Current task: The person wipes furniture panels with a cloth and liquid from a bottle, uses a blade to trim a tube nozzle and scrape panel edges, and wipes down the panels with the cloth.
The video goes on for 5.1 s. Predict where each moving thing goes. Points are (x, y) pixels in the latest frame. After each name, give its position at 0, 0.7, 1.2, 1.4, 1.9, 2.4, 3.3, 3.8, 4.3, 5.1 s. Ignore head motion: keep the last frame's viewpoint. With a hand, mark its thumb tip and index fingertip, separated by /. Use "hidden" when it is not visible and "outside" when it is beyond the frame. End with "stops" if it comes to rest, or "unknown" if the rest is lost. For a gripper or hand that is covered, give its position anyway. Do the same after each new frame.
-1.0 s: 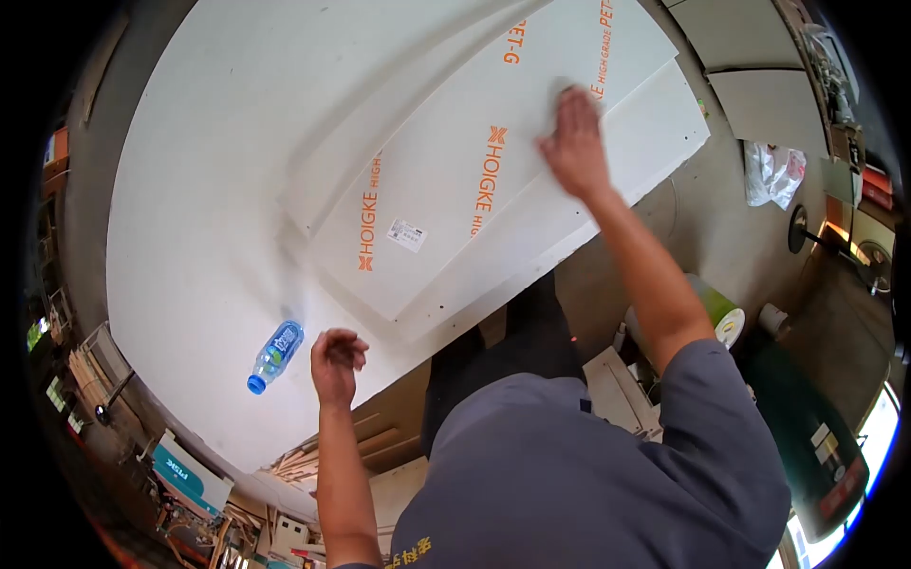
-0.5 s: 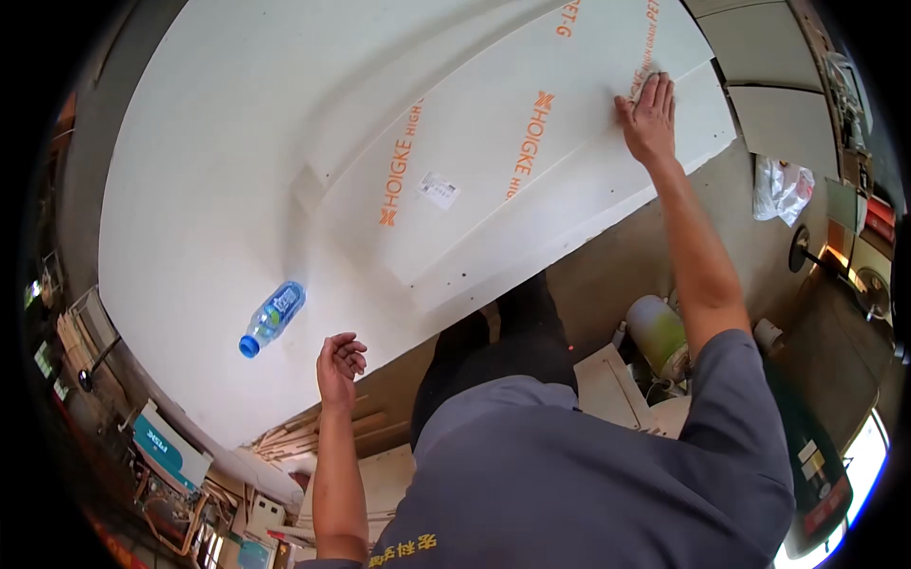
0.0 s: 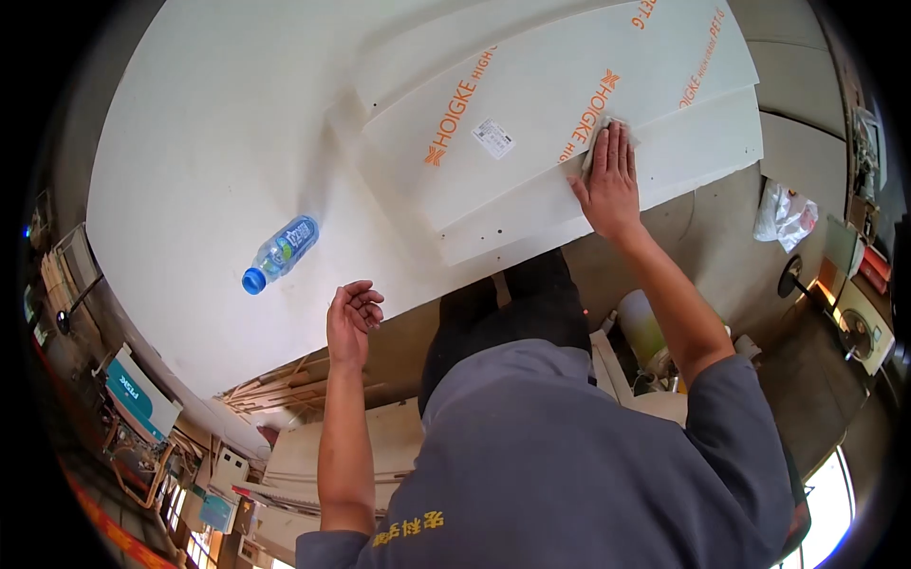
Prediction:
white wiping cloth: (608, 141) (417, 165) (654, 89) (705, 81) (578, 5) (645, 38) outside outside (727, 6) (343, 55)
white panel with orange lettering: (562, 102) (562, 102) (562, 102) (581, 59) (474, 1) outside outside stops
left hand: (338, 287)/(367, 286) (354, 288)/(387, 284) (502, 197)/(490, 147) (572, 157)/(574, 101) (501, 75)/(494, 24) (462, 1)/outside (487, 162)/(449, 130) (475, 290)/(468, 285) (457, 301)/(455, 301) (462, 368)/(469, 363)
right hand: (571, 175)/(608, 131) (399, 227)/(383, 170) (624, 115)/(648, 77) (675, 89)/(706, 69) (556, 35)/outside (644, 62)/(635, 30) (459, 31)/outside outside outside (331, 112)/(327, 56)

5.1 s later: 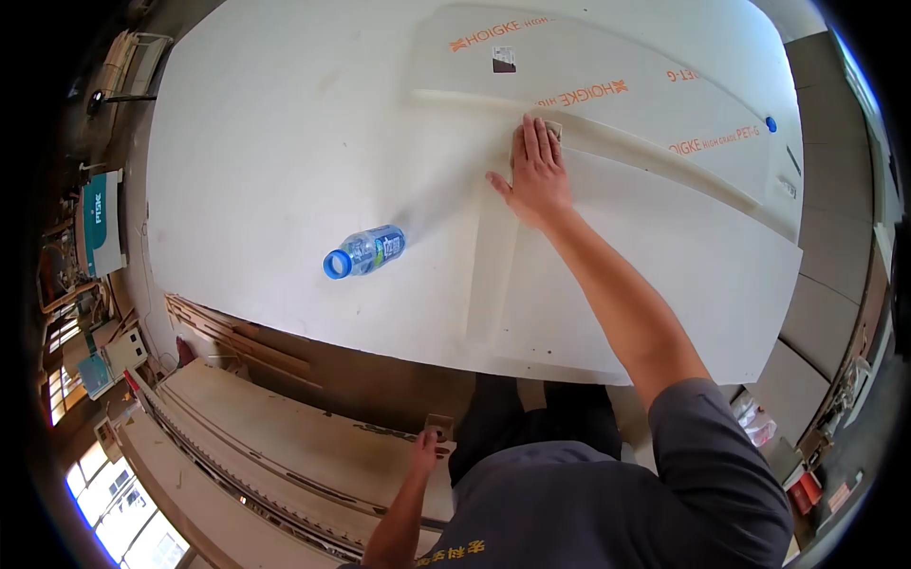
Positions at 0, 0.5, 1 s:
white wiping cloth: (541, 137) (516, 232) (507, 324)
left hand: (433, 430)/(438, 428) (411, 436)/(420, 434) (413, 437)/(422, 436)
right hand: (496, 172)/(528, 125) (484, 287)/(506, 235) (485, 364)/(495, 317)

